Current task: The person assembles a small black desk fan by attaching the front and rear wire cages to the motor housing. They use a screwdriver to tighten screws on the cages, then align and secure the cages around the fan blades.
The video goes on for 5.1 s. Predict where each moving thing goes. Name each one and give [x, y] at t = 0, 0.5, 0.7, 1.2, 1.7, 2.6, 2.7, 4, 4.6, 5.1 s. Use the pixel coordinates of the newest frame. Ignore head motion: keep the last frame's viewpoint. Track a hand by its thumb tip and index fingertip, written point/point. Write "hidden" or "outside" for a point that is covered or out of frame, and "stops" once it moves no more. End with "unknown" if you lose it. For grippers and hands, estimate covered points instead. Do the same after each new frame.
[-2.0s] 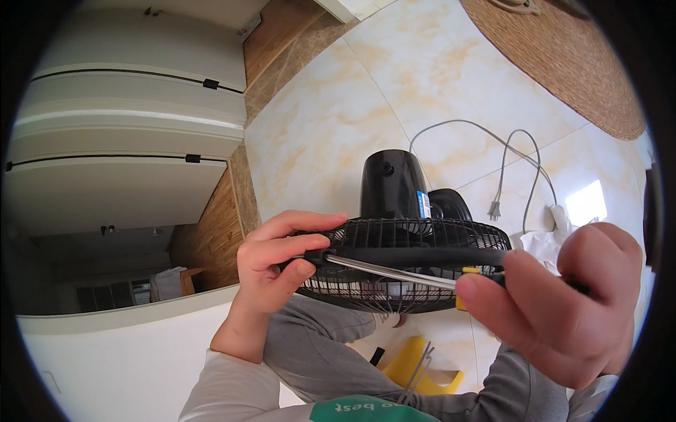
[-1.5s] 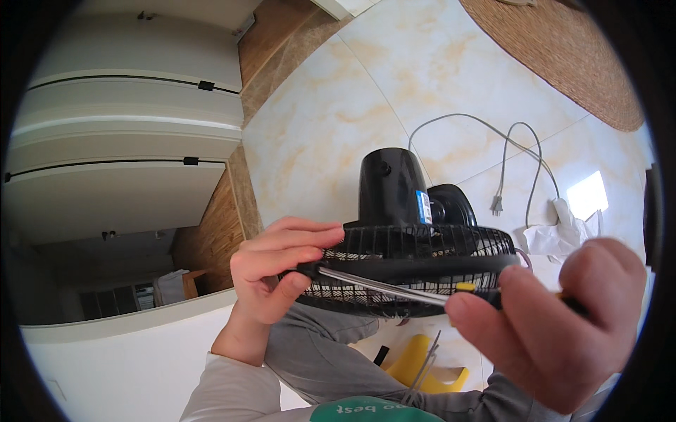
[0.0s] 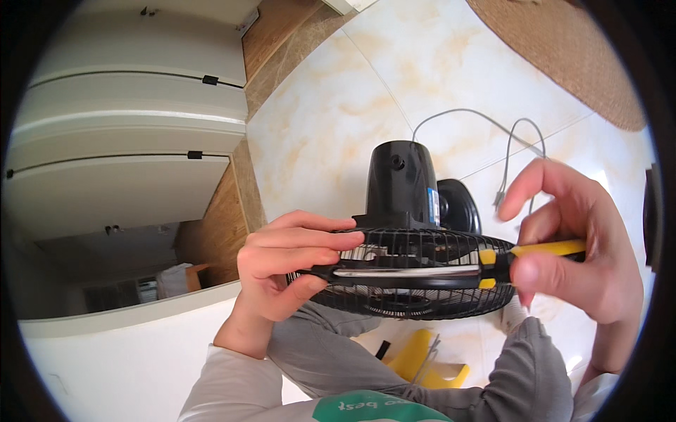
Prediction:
small black desk fan: [404, 253] [385, 254] [385, 253] [389, 253] [393, 253] [394, 253] [395, 253] [392, 253] stops
yellow and black screwdriver: [481, 270] [487, 269] [501, 261] [504, 266] [498, 275] [508, 266] [508, 264] [510, 262] [512, 266] [508, 277]
left hand: [334, 290]/[342, 255] [349, 271]/[361, 250] [358, 269]/[367, 249] [363, 274]/[372, 254] [366, 279]/[371, 258] [369, 285]/[375, 257] [369, 284]/[374, 256] [377, 292]/[379, 255] [380, 304]/[378, 274] [377, 309]/[378, 272]
right hand: [511, 275]/[518, 231] [518, 272]/[517, 260] [517, 293]/[544, 247] [513, 293]/[533, 254] [517, 300]/[532, 252] [530, 274]/[543, 240] [530, 275]/[544, 241] [531, 286]/[549, 232] [535, 296]/[555, 237] [532, 300]/[547, 262]

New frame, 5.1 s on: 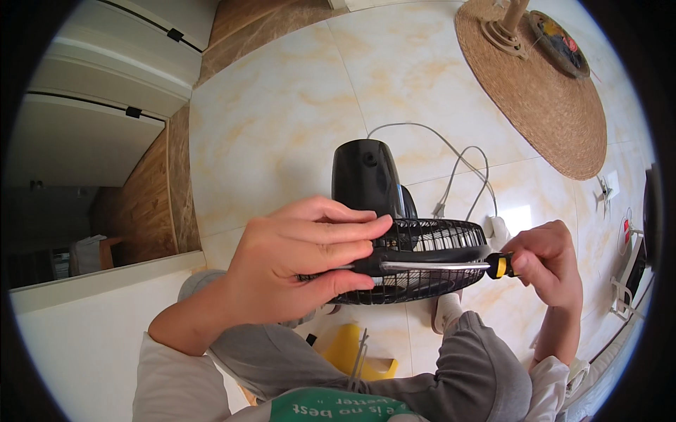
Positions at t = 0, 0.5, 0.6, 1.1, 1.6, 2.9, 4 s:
small black desk fan: [382, 236] [389, 243] [391, 242] [392, 245] [389, 244] [404, 247] [409, 254]
yellow and black screwdriver: [477, 266] [491, 261] [498, 264] [498, 276] [498, 272] [503, 290] hidden
left hand: [362, 291]/[371, 251] [365, 293]/[376, 258] [364, 293]/[375, 258] [365, 296]/[376, 261] [364, 304]/[373, 265] [352, 309]/[378, 256] [309, 267]/[327, 247]
right hand: [503, 283]/[508, 257] [495, 274]/[502, 242] [492, 295]/[506, 249] [490, 303]/[500, 257] [486, 294]/[502, 256] [497, 284]/[501, 290] [482, 272]/[489, 218]

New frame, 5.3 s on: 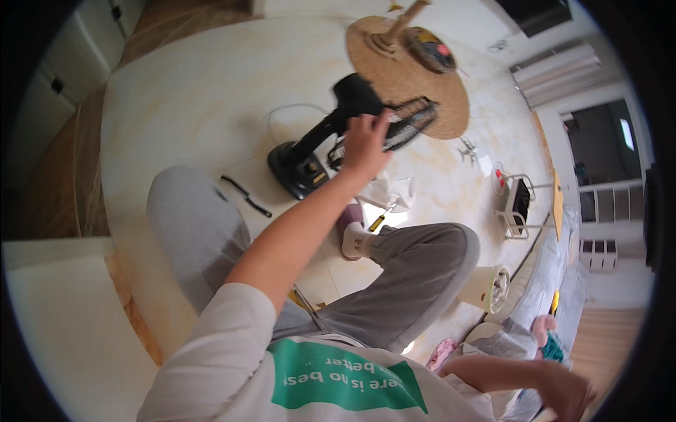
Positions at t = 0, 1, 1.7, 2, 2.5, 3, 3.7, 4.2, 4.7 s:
small black desk fan: [354, 129] [320, 118] [324, 149] [323, 155] [320, 163] [323, 151] [270, 126] [234, 126] [244, 91]
left hand: [389, 151]/[388, 111] [331, 142]/[289, 112] [331, 215]/[298, 186] [299, 230]/[264, 198] [286, 164]/[311, 128] [282, 164]/[297, 120] [244, 163]/[233, 119] [210, 165]/[201, 136] [226, 138]/[218, 107]
right hand: [592, 399]/outside [542, 418]/outside [525, 352]/[530, 347] [422, 238]/[436, 228] [376, 204]/[376, 198] [456, 184]/[453, 175] [319, 267]/[312, 252] [503, 412]/[481, 419] [495, 384]/[500, 382]

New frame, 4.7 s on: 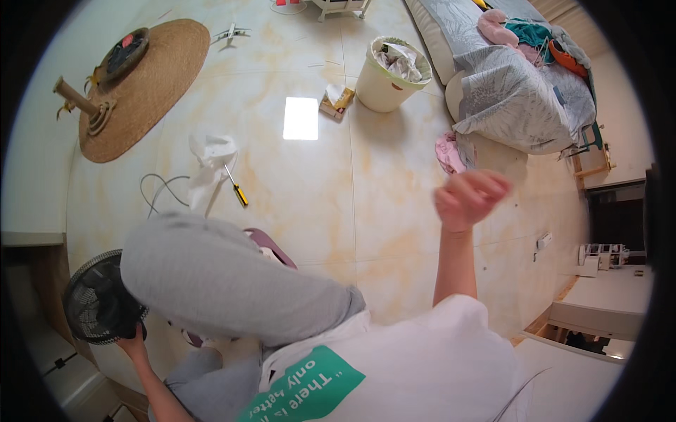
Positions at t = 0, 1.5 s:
small black desk fan: [103, 298] [134, 306]
crumpled white tissue: [210, 169] [231, 173]
left hand: [135, 322]/[114, 321] [159, 331]/[143, 327]
right hand: [507, 196]/[508, 194] [233, 151]/[235, 150]

